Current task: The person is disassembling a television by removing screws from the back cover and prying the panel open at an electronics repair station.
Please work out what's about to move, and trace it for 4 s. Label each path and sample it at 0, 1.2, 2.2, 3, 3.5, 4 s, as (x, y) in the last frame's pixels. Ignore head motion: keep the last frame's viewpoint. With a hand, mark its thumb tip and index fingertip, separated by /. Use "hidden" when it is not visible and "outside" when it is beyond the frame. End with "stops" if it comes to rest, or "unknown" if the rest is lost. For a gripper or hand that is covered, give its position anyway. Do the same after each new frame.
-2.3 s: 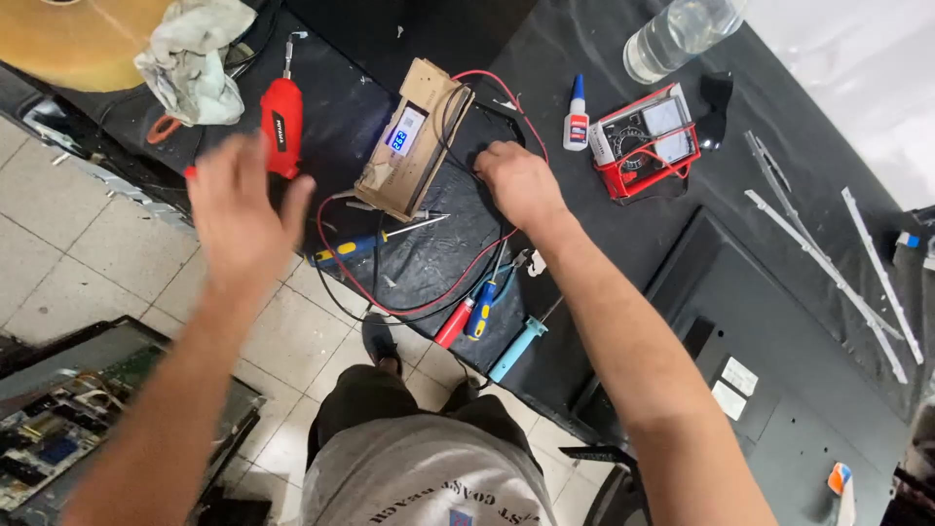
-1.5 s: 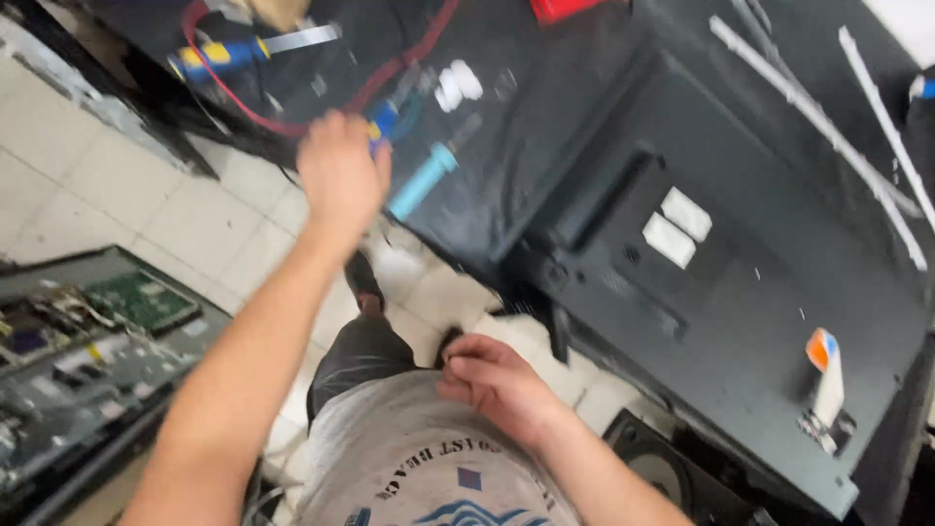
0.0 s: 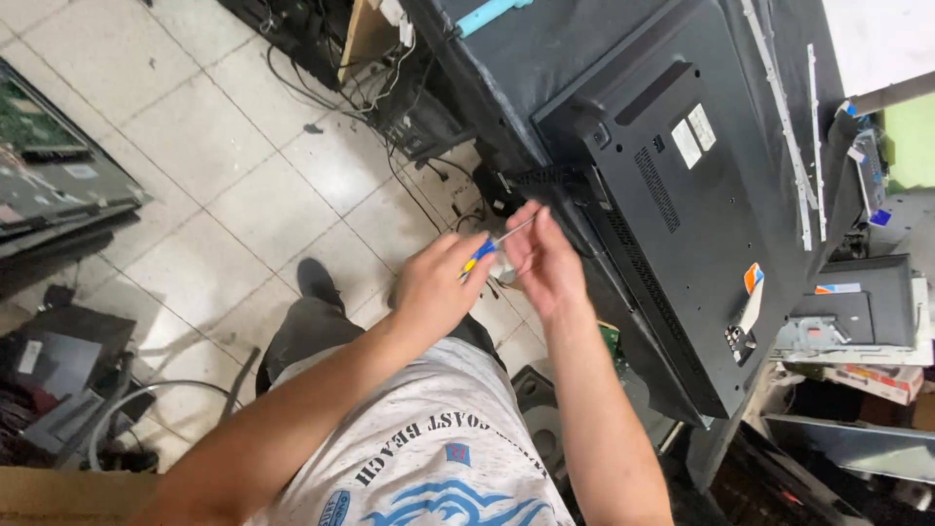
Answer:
small blue and yellow screwdriver: (484, 251) (535, 210) (515, 216) (515, 223) (510, 229) (506, 227)
left hand: (491, 254)/(486, 239) (532, 217)/(533, 195) (513, 230)/(511, 205) (496, 222)/(522, 246) (491, 237)/(514, 239) (501, 239)/(502, 236)
right hand: (543, 210)/(528, 203) (553, 180)/(545, 183) (557, 182)/(546, 177) (558, 188)/(546, 180) (555, 185)/(542, 192) (547, 187)/(530, 181)

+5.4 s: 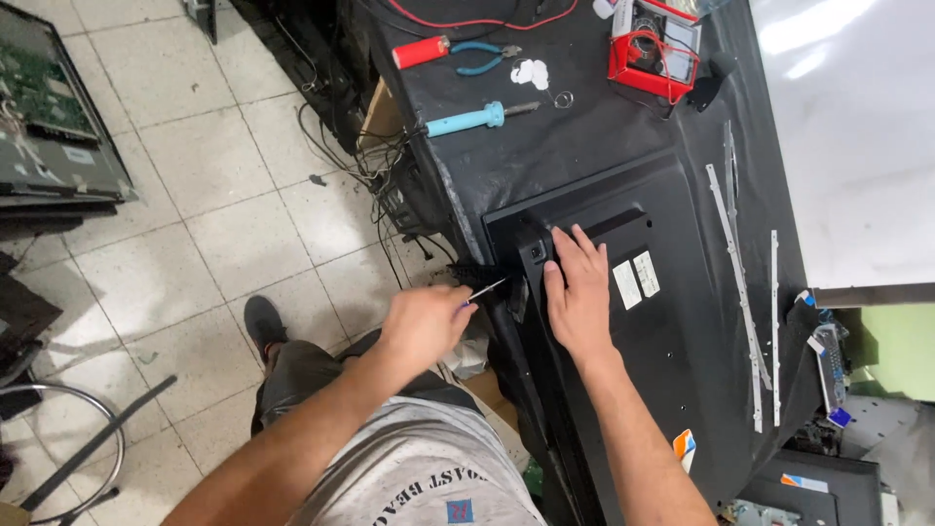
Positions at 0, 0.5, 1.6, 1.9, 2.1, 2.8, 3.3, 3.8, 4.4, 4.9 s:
small blue and yellow screwdriver: (467, 301) (477, 290) (295, 78) (298, 49) (299, 38) (281, 32) (409, 165) outside outside outside
black plastic TV stand leg: outside outside outside outside outside outside (603, 312) outside outside outside
left hand: (472, 301)/(474, 302) (471, 306)/(483, 291) (314, 78)/(308, 95) (327, 42)/(314, 68) (327, 32)/(318, 61) (318, 40)/(300, 55) (438, 152)/(433, 170) outside outside outside
right hand: (550, 263)/(551, 233) (549, 263)/(550, 233) outside outside outside outside/(586, 23) (613, 291)/(617, 329) outside outside outside

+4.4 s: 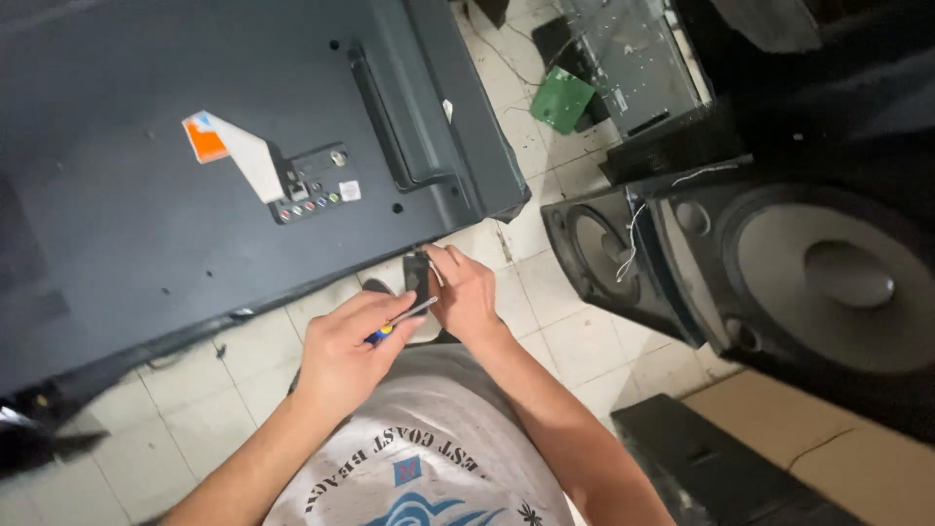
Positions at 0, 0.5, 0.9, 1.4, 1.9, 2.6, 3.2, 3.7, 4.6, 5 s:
small blue and yellow screwdriver: (384, 332) (409, 354) (410, 354) (405, 347) (404, 344) (384, 332) (379, 323) (378, 321) stops
black plastic TV stand leg: (418, 275) (424, 284) (425, 284) (423, 280) (421, 278) (435, 297) (434, 324) (437, 315) (422, 288) (420, 284)
left hand: (415, 320)/(415, 301) (434, 335)/(433, 316) (433, 337)/(435, 321) (427, 329)/(427, 312) (425, 325)/(426, 311) (426, 321)/(397, 286) (412, 313)/(401, 289) (406, 310)/(402, 291) (394, 307)/(396, 292) (396, 307)/(397, 294)
right hand: (432, 268)/(420, 257) (435, 268)/(424, 255) (434, 267)/(426, 252) (432, 263)/(426, 251) (431, 262)/(423, 251) (443, 279)/(436, 273) (440, 290)/(424, 282) (449, 287)/(429, 279) (437, 264)/(428, 256) (434, 262)/(425, 252)

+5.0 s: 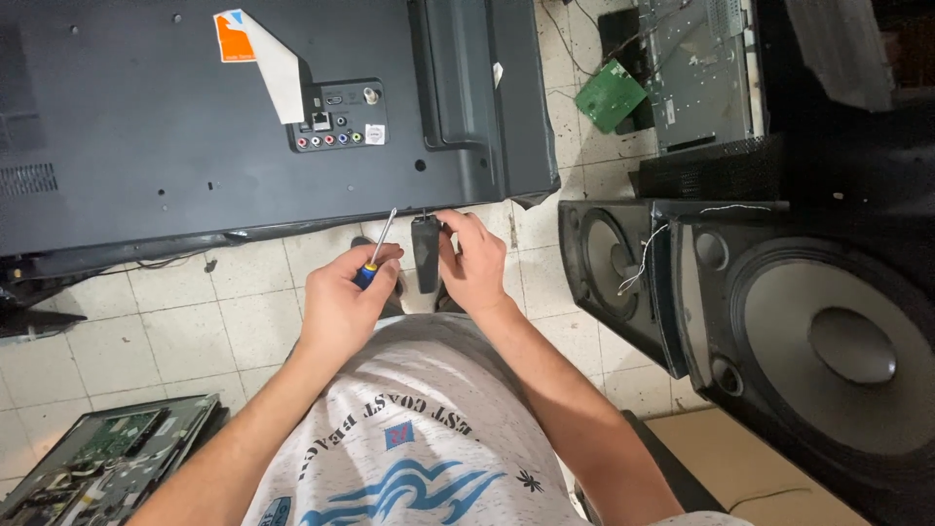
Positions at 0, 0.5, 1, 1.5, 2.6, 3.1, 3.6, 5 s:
small blue and yellow screwdriver: (367, 272) (367, 272) (368, 276) (388, 245) (395, 244) (395, 244) (388, 242) (425, 361)
left hand: (395, 266)/(399, 253) (395, 267)/(400, 254) (392, 269)/(398, 258) (414, 232)/(411, 229) (411, 229)/(410, 232) (412, 228)/(411, 235) (410, 223)/(404, 232) (434, 341)/(421, 331)
right hand: (444, 230)/(438, 217) (444, 230)/(436, 216) (445, 224)/(442, 212) (443, 225)/(445, 214) (445, 220)/(450, 215) (445, 222)/(443, 227) (441, 217)/(440, 216) (443, 218)/(425, 180)

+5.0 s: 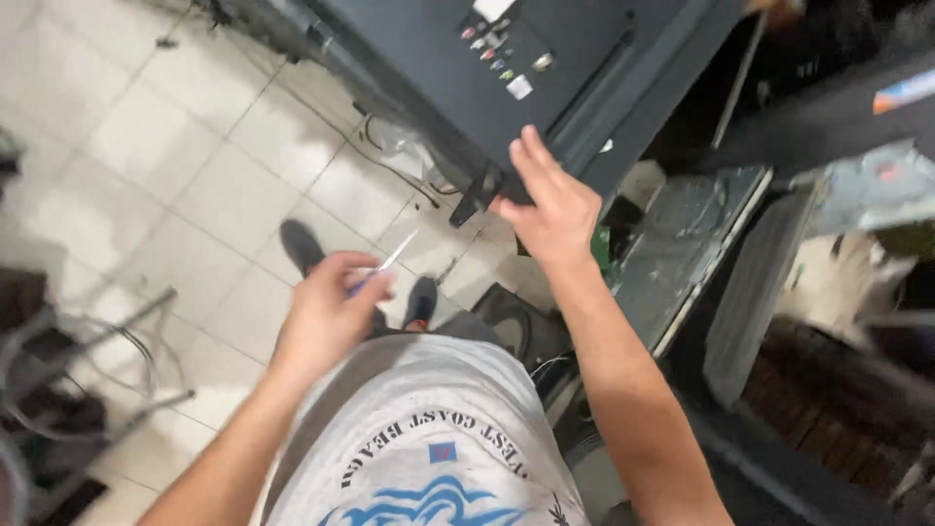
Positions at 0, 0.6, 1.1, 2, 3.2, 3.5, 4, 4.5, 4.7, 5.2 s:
small blue and yellow screwdriver: (362, 283) (447, 243) (460, 226) (478, 217) (483, 212) (487, 213) (483, 223) (477, 220) (468, 245) (474, 230)
black plastic TV stand leg: (476, 197) (513, 169) (512, 162) (517, 167) (516, 177) (519, 179) (517, 184) stops
left hand: (391, 274)/(380, 258) (454, 241)/(456, 224) (465, 229)/(463, 230) (480, 221)/(481, 233) (484, 217)/(492, 204) (486, 225)/(493, 202) (488, 228)/(495, 220) (486, 231)/(495, 200) (485, 219)/(491, 201) (485, 228)/(494, 201)
right hand: (496, 191)/(514, 151) (513, 167)/(526, 142) (510, 164)/(526, 142) (522, 168)/(534, 133) (526, 190)/(573, 136) stops

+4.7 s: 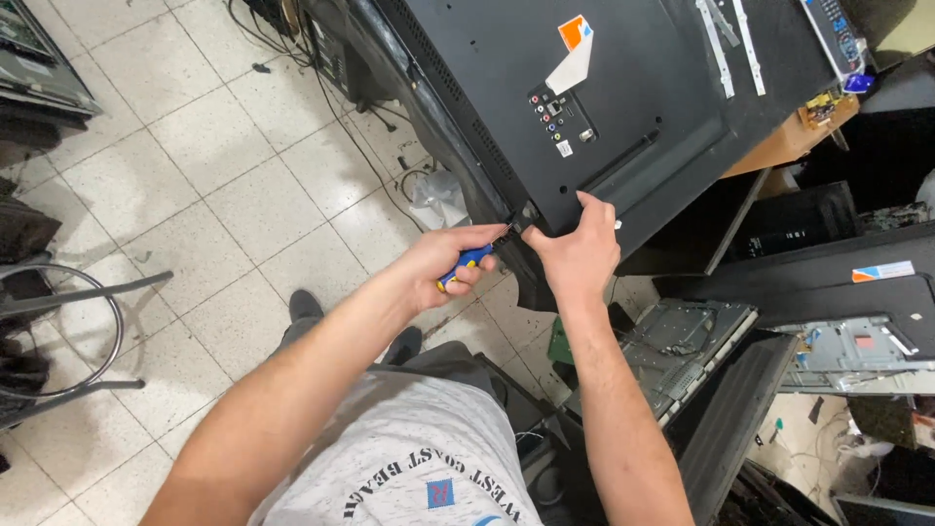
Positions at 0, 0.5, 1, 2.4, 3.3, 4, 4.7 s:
small blue and yellow screwdriver: (470, 260) (480, 248) (481, 246) (464, 251) (473, 244) (466, 256) (431, 300)
black plastic TV stand leg: (522, 219) (521, 220) (521, 220) (508, 226) (507, 224) (508, 226) (500, 234)
left hand: (492, 238)/(500, 230) (490, 247)/(503, 229) (491, 240)/(500, 228) (490, 236)/(499, 228) (487, 239)/(498, 225) (493, 226)/(499, 227) (452, 307)/(450, 290)
right hand: (530, 232)/(580, 197) (530, 232)/(580, 197) (527, 232)/(577, 197) (525, 233)/(573, 198) (520, 233)/(572, 200) (520, 232)/(573, 200) (605, 298)/(596, 293)

